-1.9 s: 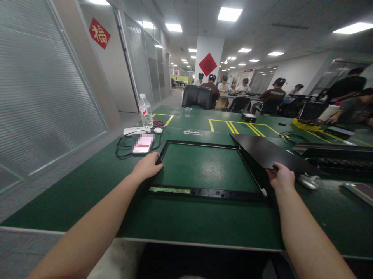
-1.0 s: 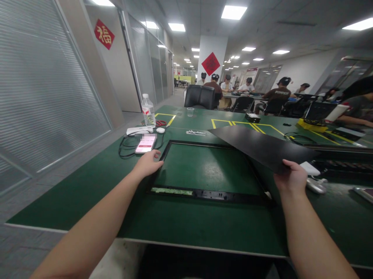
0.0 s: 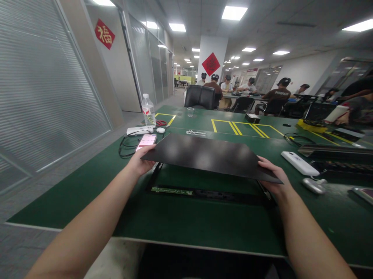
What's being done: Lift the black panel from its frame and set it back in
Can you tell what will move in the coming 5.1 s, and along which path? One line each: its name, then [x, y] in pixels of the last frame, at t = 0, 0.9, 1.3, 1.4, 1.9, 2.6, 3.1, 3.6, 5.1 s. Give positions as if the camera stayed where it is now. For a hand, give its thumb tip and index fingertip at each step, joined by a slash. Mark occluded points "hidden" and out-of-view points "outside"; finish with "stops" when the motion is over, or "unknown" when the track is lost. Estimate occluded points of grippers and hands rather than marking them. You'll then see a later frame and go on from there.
black flat panel: [209, 155] [197, 155] [200, 158] [200, 158] [202, 160] [204, 161] [204, 160] [202, 159] [205, 161]
left hand: [157, 147]/[158, 144] [156, 144]/[160, 137] [161, 148]/[163, 142] [161, 148]/[163, 143] [163, 150]/[164, 145] [166, 152]/[165, 147] [165, 151]/[165, 146] [163, 150]/[164, 144] [167, 152]/[167, 148]
right hand: [257, 163]/[253, 155] [257, 165]/[257, 155] [258, 165]/[259, 159] [258, 164]/[259, 159] [260, 162]/[260, 160] [260, 162]/[261, 162] [260, 162]/[261, 162] [259, 161]/[260, 163] [254, 164]/[257, 166]

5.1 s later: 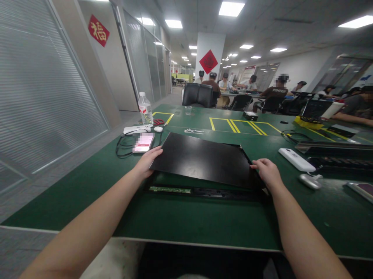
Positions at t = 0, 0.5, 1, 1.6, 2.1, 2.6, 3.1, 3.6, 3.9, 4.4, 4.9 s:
left hand: [165, 151]/[165, 146] [166, 152]/[165, 147] [166, 153]/[166, 148] [166, 153]/[166, 146] [165, 154]/[167, 146] [166, 154]/[167, 147] [166, 153]/[166, 146] [168, 160]/[166, 154] [168, 163]/[166, 158] [167, 164]/[166, 159] [166, 163]/[166, 161]

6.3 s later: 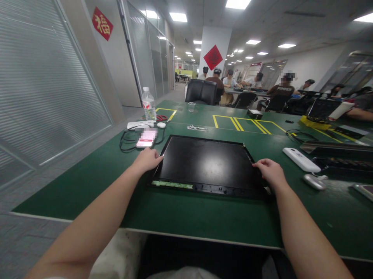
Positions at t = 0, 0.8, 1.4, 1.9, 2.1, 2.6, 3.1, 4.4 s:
left hand: [162, 157]/[158, 159] [162, 151]/[157, 154] [164, 152]/[159, 153] [170, 155]/[159, 153] [170, 154]/[160, 151] [167, 150]/[161, 150] [170, 150]/[168, 147] [170, 155]/[165, 148]

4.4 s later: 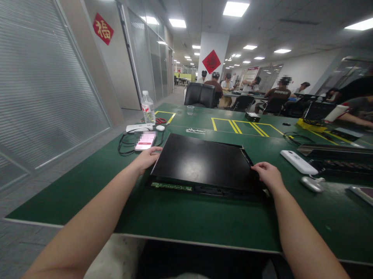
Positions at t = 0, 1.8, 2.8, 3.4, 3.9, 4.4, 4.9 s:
black flat panel: [205, 162] [210, 149] [269, 148] [282, 155] [280, 154] stops
left hand: [169, 158]/[164, 151] [158, 145]/[160, 141] [163, 158]/[163, 154] [161, 160]/[163, 154] [158, 162]/[163, 156] stops
right hand: [252, 167]/[253, 169] [265, 156]/[253, 154] [290, 163]/[302, 166] [293, 167]/[309, 167] [283, 163]/[296, 164] [279, 164]/[291, 164] [279, 164]/[291, 164]

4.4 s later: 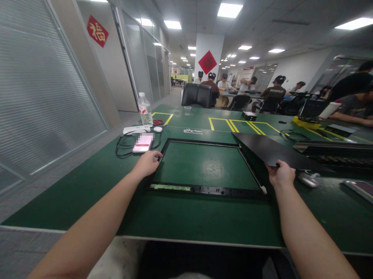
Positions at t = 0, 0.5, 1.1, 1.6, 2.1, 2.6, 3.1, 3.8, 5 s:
black flat panel: [274, 150] [274, 150] [273, 150] [246, 151] [216, 151] [197, 153] [196, 153] [199, 157] [203, 160]
left hand: [156, 163]/[163, 157] [156, 164]/[163, 157] [157, 164]/[163, 158] [160, 157]/[161, 153] [162, 148]/[163, 148] [153, 146]/[158, 138] [155, 146]/[158, 139] [160, 151]/[158, 145] [165, 155]/[163, 149]

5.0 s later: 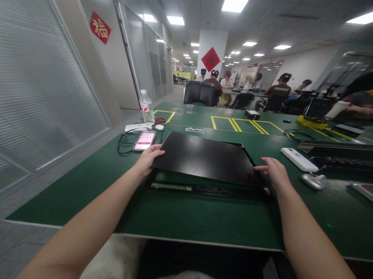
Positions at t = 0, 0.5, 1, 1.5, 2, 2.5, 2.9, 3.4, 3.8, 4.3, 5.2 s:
left hand: [166, 153]/[164, 147] [167, 154]/[164, 147] [167, 155]/[164, 149] [167, 155]/[164, 149] [167, 155]/[164, 149] [167, 155]/[164, 150] [167, 155]/[164, 150] [167, 155]/[164, 150] [166, 150]/[163, 148] [165, 155]/[163, 153] [164, 160]/[163, 160]
right hand: [262, 159]/[259, 159] [259, 160]/[258, 161] [258, 163]/[256, 163] stops

